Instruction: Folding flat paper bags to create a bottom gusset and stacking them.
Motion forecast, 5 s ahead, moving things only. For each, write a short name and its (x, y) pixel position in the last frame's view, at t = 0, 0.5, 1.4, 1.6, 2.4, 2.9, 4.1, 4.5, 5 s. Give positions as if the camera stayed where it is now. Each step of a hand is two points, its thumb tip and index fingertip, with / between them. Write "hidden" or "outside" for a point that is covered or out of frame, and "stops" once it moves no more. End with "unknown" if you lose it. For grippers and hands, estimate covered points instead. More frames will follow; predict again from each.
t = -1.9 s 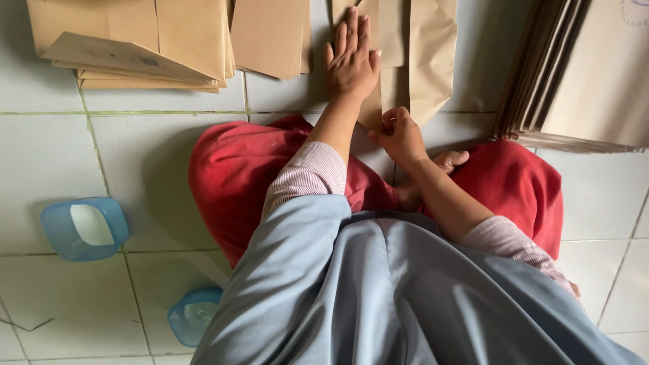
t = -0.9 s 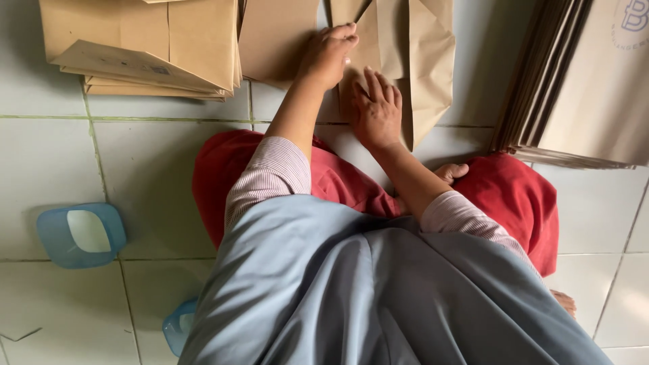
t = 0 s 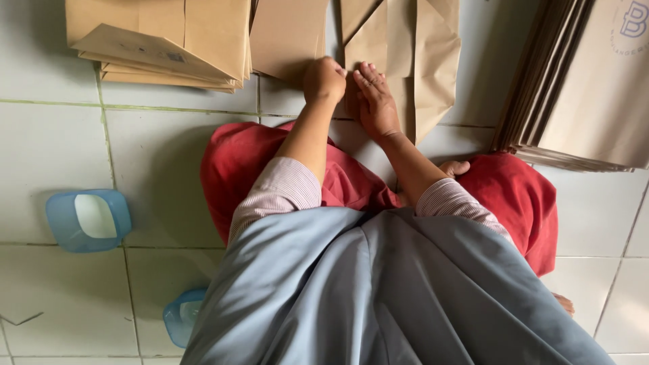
brown paper bag: (401, 46) (408, 48) (407, 48) (404, 45) (398, 43) (388, 44) (392, 42) stops
left hand: (339, 75)/(344, 79) (343, 100)/(347, 96) (351, 112)/(346, 105) (351, 114)/(344, 105) (337, 99)/(349, 77) (378, 83)/(380, 52) (387, 50)/(389, 17) (393, 52)/(389, 29) (388, 48)/(389, 16)
right hand: (361, 93)/(354, 74) (358, 93)/(354, 76) (351, 74)/(363, 65) (349, 63)/(368, 59) (373, 70)/(374, 62) (406, 79)/(414, 50) (404, 46)/(405, 17) (404, 43)/(405, 13) (411, 76)/(417, 43)

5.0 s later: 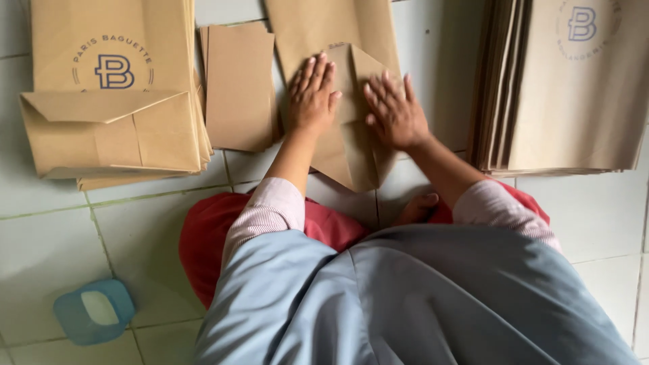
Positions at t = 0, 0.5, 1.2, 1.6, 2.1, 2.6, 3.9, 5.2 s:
brown paper bag: (340, 83) (335, 82) (339, 82) (343, 77) (340, 80) (341, 110) (343, 103) (349, 95)
left hand: (340, 91)/(333, 62) (338, 91)/(329, 61) (341, 96)/(333, 62) (340, 128)/(320, 101) (334, 129)/(317, 101) (347, 162)/(337, 132) (322, 152)/(313, 119) (337, 140)/(316, 108)
right hand: (365, 116)/(364, 83) (359, 117)/(362, 96) (348, 126)/(359, 85) (354, 118)/(361, 84) (352, 130)/(351, 100) (345, 166)/(342, 138) (374, 135)/(373, 105) (262, 140)/(259, 126)

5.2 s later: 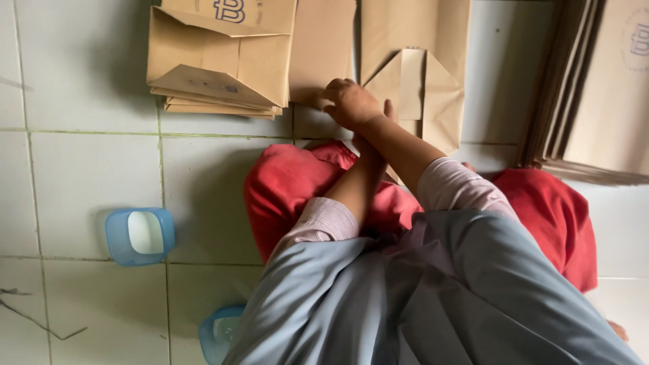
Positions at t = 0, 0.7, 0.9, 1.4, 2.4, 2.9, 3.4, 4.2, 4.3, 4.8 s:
brown paper bag: (414, 81) (415, 74) (419, 73) (422, 84) stops
rectangular brown cardboard insert: (322, 49) (322, 42) (320, 39) (347, 39) (434, 130) (426, 132) stops
left hand: (394, 122)/(379, 90) (385, 124)/(372, 103) (387, 125)/(376, 106) (401, 131)/(387, 97) (377, 124)/(375, 97) (380, 126)/(378, 100) (381, 126)/(378, 100) (385, 127)/(383, 101) (386, 128)/(383, 102) (393, 137)/(387, 109)
right hand: (325, 110)/(325, 96) (322, 99)/(320, 95) (326, 92)/(328, 93) (392, 52)/(382, 54) (482, 125)/(494, 98) (470, 122)/(469, 101) (474, 124)/(471, 102) (476, 125)/(473, 106) (474, 126)/(471, 106) (464, 122)/(469, 99)

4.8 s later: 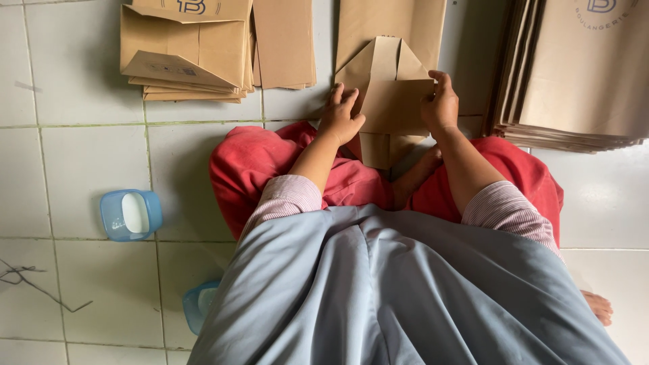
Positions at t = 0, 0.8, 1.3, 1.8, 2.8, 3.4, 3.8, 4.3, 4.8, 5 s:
left hand: (362, 117)/(357, 91) (372, 134)/(370, 99) (373, 133)/(371, 99) (373, 131)/(380, 103) (371, 128)/(375, 107) (371, 119)/(382, 104) (384, 114)/(382, 98) (404, 113)/(412, 96) (398, 112)/(410, 96) (414, 112)/(419, 108)
right hand: (429, 97)/(431, 74) (427, 98)/(432, 76) (419, 100)/(429, 72) (421, 101)/(429, 72) (411, 113)/(412, 114) (434, 112)/(437, 97) (435, 112)/(435, 97) stops

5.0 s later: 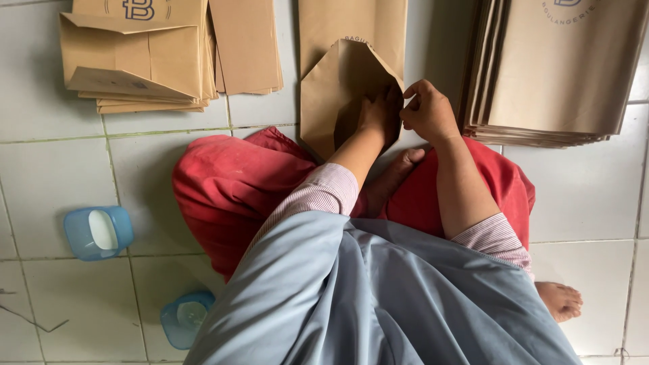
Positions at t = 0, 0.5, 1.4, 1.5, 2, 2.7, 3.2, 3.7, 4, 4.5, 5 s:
rectangular brown cardboard insert: (357, 109) (329, 73) stops
left hand: (389, 115)/(394, 110) (360, 90)/(365, 80) (338, 89)/(333, 67) (330, 85)/(328, 63) (320, 93)/(321, 84) (320, 119)/(318, 111) (318, 127)/(321, 127) (316, 114)/(312, 113) (316, 110)/(310, 112) (320, 109)/(319, 100) (333, 113)/(337, 99)
right hand: (405, 116)/(405, 100) (416, 90)/(409, 77) (346, 101)/(352, 72) (355, 94)/(355, 72) (378, 92)/(375, 75) (379, 138)/(378, 118) (376, 143)/(379, 125) (377, 109)/(383, 107) (377, 107)/(382, 105) (374, 110)/(383, 101) (362, 112)/(354, 101)

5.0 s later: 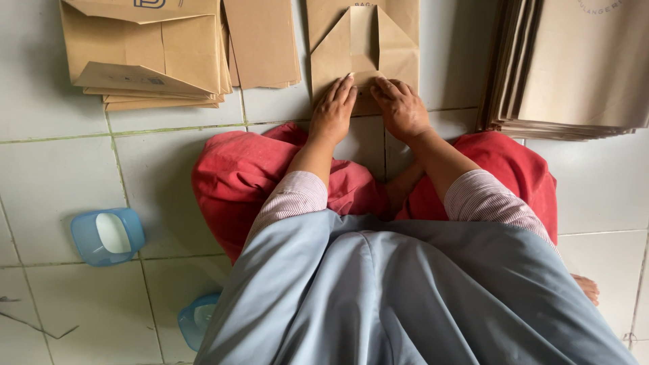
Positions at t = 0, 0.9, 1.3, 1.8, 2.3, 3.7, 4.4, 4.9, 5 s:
brown paper bag: (363, 45) (360, 39) (361, 42) (369, 37) (372, 36) (371, 44) (367, 41) (366, 31) (365, 33)
left hand: (349, 103)/(354, 88) (353, 107)/(354, 78) (308, 88)/(311, 66) (320, 100)/(315, 96) (312, 97)/(317, 96) (323, 90)/(328, 77) (345, 103)/(328, 71) (343, 83)/(337, 80) (340, 72)/(334, 65)
right hand: (381, 102)/(372, 90) (361, 107)/(357, 80) (359, 110)/(352, 84) (353, 115)/(347, 85) (331, 125)/(331, 94) (334, 132)/(332, 111) (368, 99)/(373, 77) (387, 69)/(391, 67) (386, 69)/(399, 52)

